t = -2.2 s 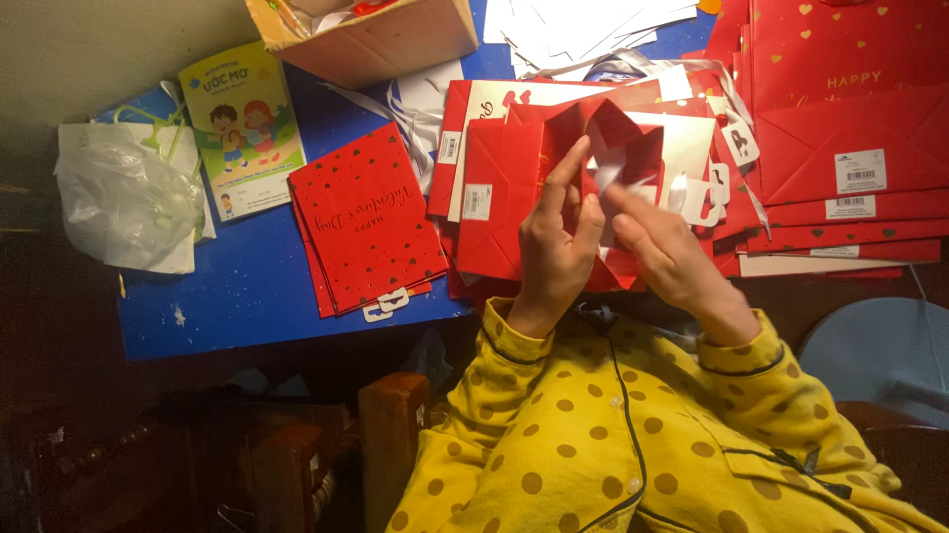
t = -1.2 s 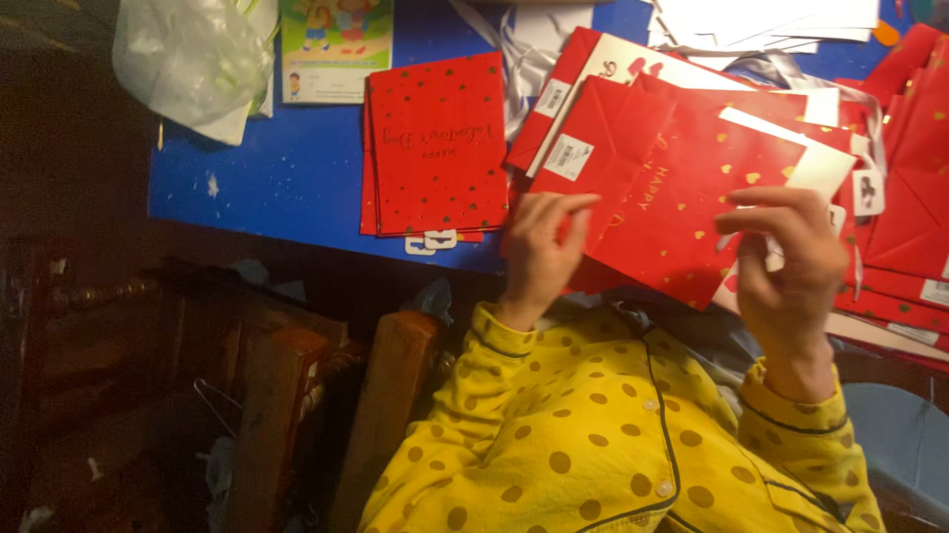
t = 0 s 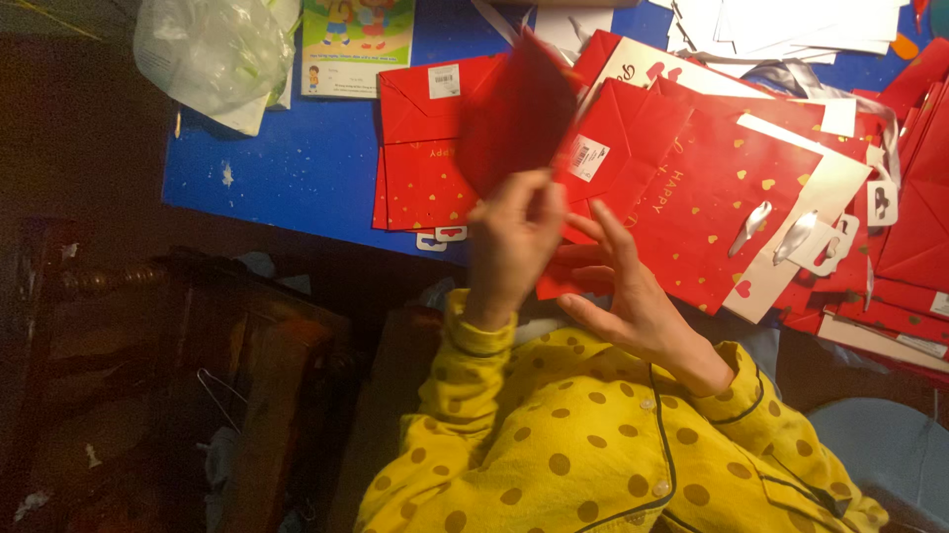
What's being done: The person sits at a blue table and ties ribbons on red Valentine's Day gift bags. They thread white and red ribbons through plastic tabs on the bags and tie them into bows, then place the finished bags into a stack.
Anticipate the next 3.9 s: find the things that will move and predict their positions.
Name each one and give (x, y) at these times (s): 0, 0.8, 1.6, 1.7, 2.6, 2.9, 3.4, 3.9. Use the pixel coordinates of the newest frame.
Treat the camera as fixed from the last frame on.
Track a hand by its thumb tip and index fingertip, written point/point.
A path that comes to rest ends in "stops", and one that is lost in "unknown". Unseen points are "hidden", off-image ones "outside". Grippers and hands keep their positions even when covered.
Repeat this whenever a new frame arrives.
red Valentine's gift bag with dark hearts: (516, 121) (635, 198) stops
bunch of red ribbons: hidden hidden outside outside outside (715, 76) (782, 107) (787, 117)
left hand: (553, 186)/(547, 178) outside (583, 33)/outside (569, 43)/outside outside (677, 119)/(669, 52) (728, 50)/(739, 23) (775, 64)/(766, 54)
right hand: (566, 300)/(597, 205) (764, 222)/(778, 172) outside outside (716, 22)/(690, 25) (752, 121)/(738, 101) (827, 172)/(823, 148) (907, 209)/(899, 187)

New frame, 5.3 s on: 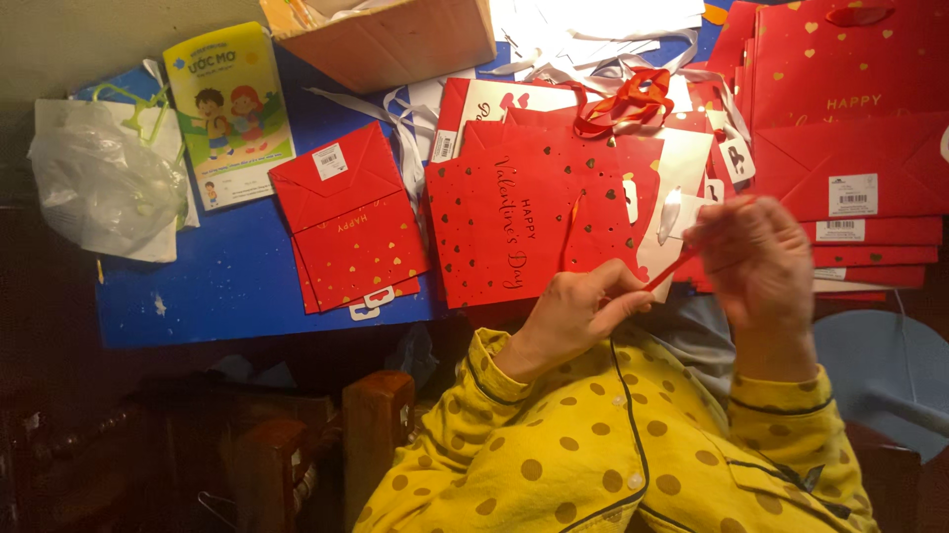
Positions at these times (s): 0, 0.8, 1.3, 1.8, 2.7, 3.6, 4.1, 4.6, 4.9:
red ribbon: (670, 269) (712, 295) (726, 263) (733, 237) (744, 197) (735, 201) (722, 221) (709, 231) (700, 234)
left hand: (649, 298)/(636, 290) (624, 251)/(615, 180) (614, 236)/(608, 178) (596, 234)/(592, 189) (579, 246)/(573, 212) (588, 244)/(588, 240) (572, 247)/(561, 218) (562, 232)/(558, 231) (578, 248)/(574, 223)
right hand: (753, 208)/(738, 213) (785, 217)/(774, 216) (807, 166)/(798, 165) (676, 164)/(677, 166) (613, 243)/(619, 235) (605, 246)/(609, 232) (606, 251)/(604, 232) stops

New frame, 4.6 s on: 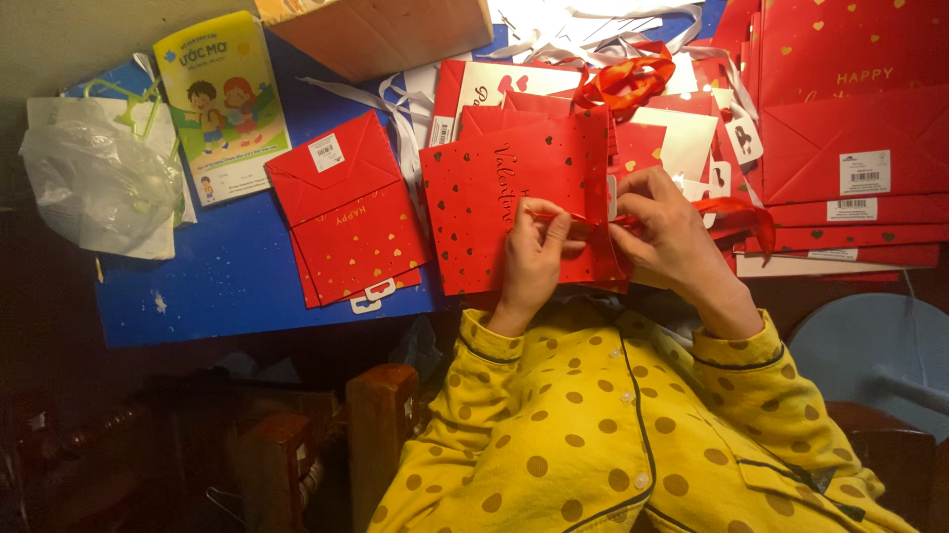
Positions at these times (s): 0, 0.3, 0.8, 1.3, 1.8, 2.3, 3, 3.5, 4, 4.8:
red ribbon: (719, 207) (710, 211) (556, 219) (550, 213) (535, 213) (510, 210) (503, 217) (505, 218) (524, 227) (578, 215)
left hand: (566, 213)/(562, 212) (583, 229)/(578, 203) (538, 208)/(541, 207) (588, 231)/(582, 224) (594, 245)/(579, 204) (557, 208)/(568, 211) (584, 236)/(578, 227) (551, 231)/(555, 237) (577, 253)/(583, 252) (529, 156)/(550, 129)

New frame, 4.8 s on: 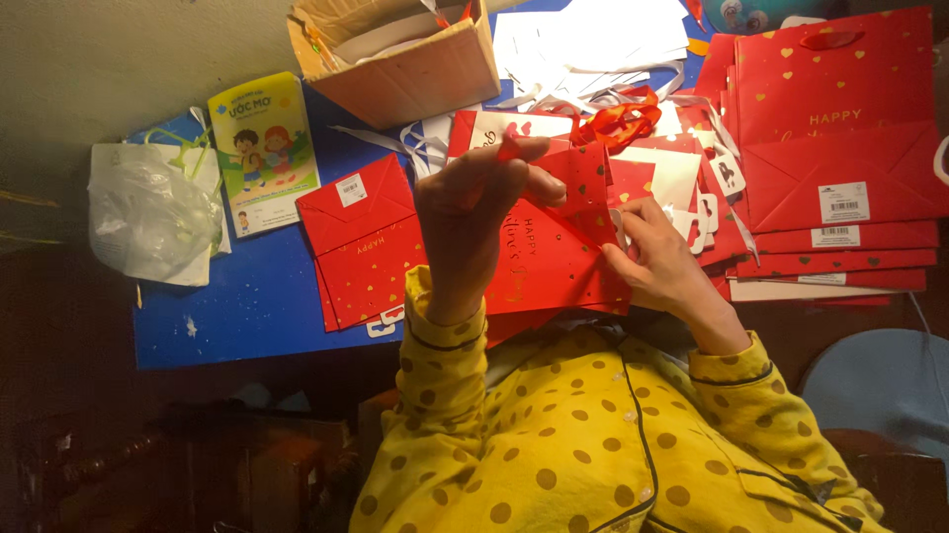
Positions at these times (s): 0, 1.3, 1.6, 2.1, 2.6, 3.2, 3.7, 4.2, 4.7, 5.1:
red ribbon: (564, 219) (571, 288) (576, 289) (579, 289) (579, 289) (577, 290) (580, 284) (577, 281) (576, 265) (580, 269)
left hand: (520, 169)/(538, 148) (579, 214)/(577, 237) (582, 215)/(576, 237) (591, 213)/(589, 236) (588, 214)/(588, 235) (587, 213)/(587, 233) stops
right hand: (607, 249)/(608, 227) (625, 211)/(608, 193) (616, 222)/(600, 203) (610, 223)/(603, 212) (635, 201)/(632, 193) (609, 216)/(602, 205) (629, 203)/(630, 202) (611, 224)/(605, 208) (629, 205)/(625, 202) (621, 222)/(604, 204)

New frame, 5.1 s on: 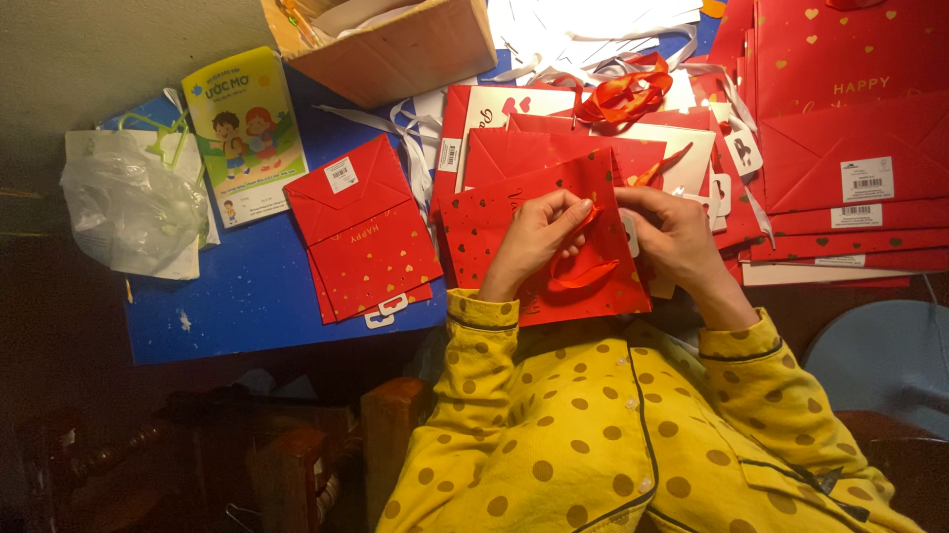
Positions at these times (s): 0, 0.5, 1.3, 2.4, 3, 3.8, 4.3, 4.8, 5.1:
red Valentine's gift bag with dark hearts: (544, 240) (545, 242) (544, 241) (544, 241) (543, 243) (537, 254) (525, 236) (545, 244) (526, 244)
red ribbon: (584, 264) (584, 255) (590, 237) (664, 168) (682, 182) (650, 201) (580, 216) (572, 252) (545, 221)
left hand: (585, 202)/(587, 220) (585, 202)/(587, 224) (588, 206)/(588, 228) (594, 213)/(586, 224) (593, 214)/(587, 225) (616, 258)/(595, 214) (565, 261)/(545, 243) (539, 275)/(526, 259) (529, 282)/(512, 275)
right hand: (627, 213)/(610, 194) (628, 201)/(626, 189) (618, 213)/(614, 203) (608, 218)/(604, 202) (616, 208)/(614, 199) (701, 195)/(690, 177) (591, 277)/(581, 239) (597, 296)/(598, 281) (634, 268)/(632, 222)

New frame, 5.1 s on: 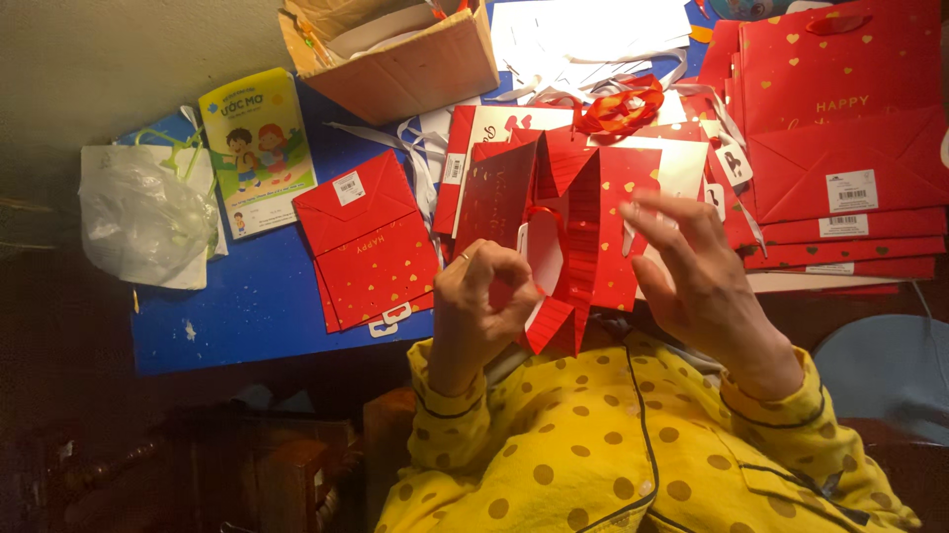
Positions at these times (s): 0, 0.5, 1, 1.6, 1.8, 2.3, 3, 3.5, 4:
red Valentine's gift bag with dark hearts: (531, 237) (511, 255) (533, 202) (507, 206) (507, 206) (507, 206) (507, 206) (515, 201) (514, 207)
bunch of red ribbons: (621, 111) (621, 111) (621, 111) (621, 111) (575, 103) (569, 83) stops
red ribbon: (549, 216) (591, 253) hidden hidden hidden hidden hidden hidden hidden
red ribbon: hidden hidden hidden hidden hidden hidden (586, 173) (622, 179) (666, 171)
left hand: (533, 276)/(518, 267) (573, 279)/(564, 267) (612, 244)/(587, 192) (633, 272)/(587, 205) (632, 271)/(585, 203) (632, 270)/(588, 204) (625, 271)/(582, 204) (612, 271)/(574, 207) (571, 255)/(556, 217)
right hand: (634, 263)/(631, 216) (630, 243)/(612, 233) (628, 225)/(645, 180) (568, 112)/(571, 81) (570, 101)/(563, 77) (563, 154)/(566, 125) (613, 190)/(615, 172) (646, 183)/(638, 173) (589, 233)/(591, 222)

